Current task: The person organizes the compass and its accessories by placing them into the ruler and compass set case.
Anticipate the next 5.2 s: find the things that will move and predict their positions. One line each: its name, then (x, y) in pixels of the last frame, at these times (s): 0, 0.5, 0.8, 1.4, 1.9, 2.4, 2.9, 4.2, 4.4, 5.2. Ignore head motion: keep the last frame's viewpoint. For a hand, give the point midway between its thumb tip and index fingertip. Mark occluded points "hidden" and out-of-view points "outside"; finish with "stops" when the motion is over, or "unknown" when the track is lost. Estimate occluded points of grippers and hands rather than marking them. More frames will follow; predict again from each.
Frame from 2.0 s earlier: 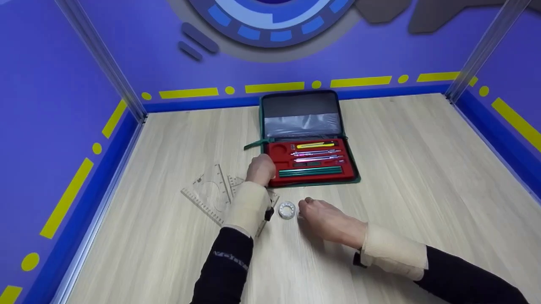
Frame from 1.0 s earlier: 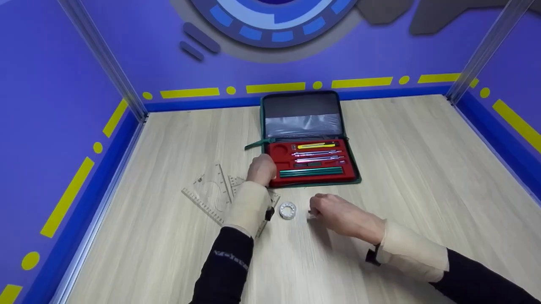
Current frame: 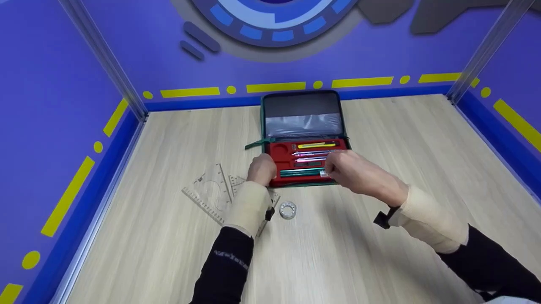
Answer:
small white and blue eraser: (324, 173) (314, 157) (303, 151) (288, 151) (282, 160) (278, 163) (278, 165) (279, 165) stops
right hand: (334, 176) (322, 162) (312, 156) (295, 156) (287, 163) (285, 165) (286, 167) (286, 172) (291, 184) (286, 213)

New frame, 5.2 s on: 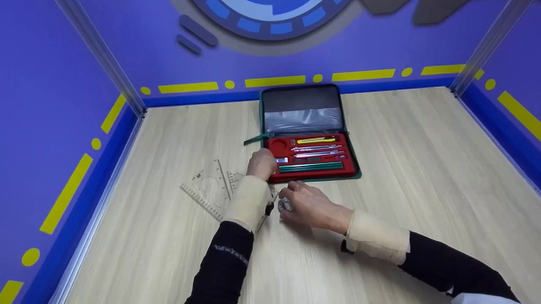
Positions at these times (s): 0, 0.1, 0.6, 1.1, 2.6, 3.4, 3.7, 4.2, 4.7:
small roll of tape: (286, 205) (286, 205) (286, 206) (286, 206) (310, 185) (312, 146) (308, 139) (299, 133) (288, 134)
right hand: (284, 210) (285, 211) (283, 214) (284, 214) (308, 192) (310, 153) (305, 147) (296, 142) (285, 141)

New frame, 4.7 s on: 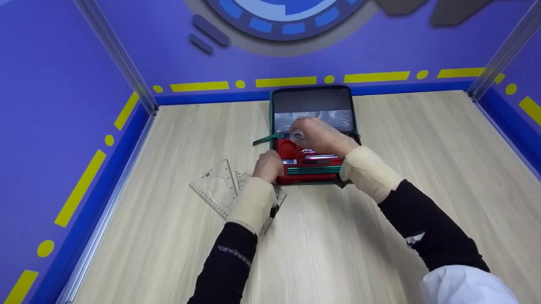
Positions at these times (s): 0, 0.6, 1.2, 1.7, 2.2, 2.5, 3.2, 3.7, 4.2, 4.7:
small roll of tape: (298, 136) (289, 141) (286, 145) stops
right hand: (295, 143) (287, 147) (285, 150) (287, 151) (289, 152) (288, 151) (312, 146) (341, 149) (356, 144) (358, 128)

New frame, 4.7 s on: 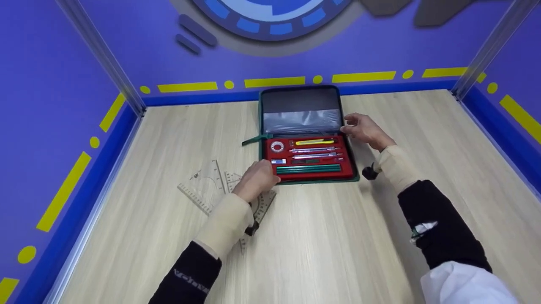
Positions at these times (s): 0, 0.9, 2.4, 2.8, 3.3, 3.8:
long clear 30-60 set square: (208, 189) (208, 189) (208, 189) (208, 189) (214, 198) hidden
left hand: (277, 183) (280, 192) (215, 184) (193, 182) (204, 181) unknown
right hand: (346, 127) (346, 112) (352, 101) stops

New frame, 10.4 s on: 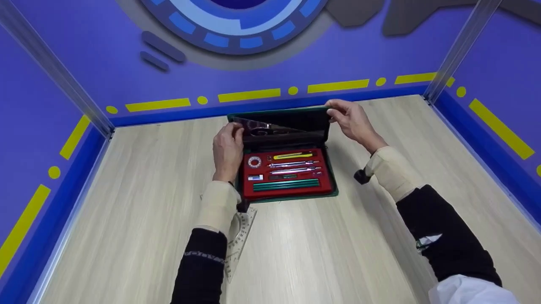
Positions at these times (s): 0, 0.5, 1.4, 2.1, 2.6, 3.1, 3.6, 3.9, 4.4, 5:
left hand: (247, 130) (249, 126) (242, 126) (243, 124) (245, 122) (247, 123) (249, 122) (247, 122) stops

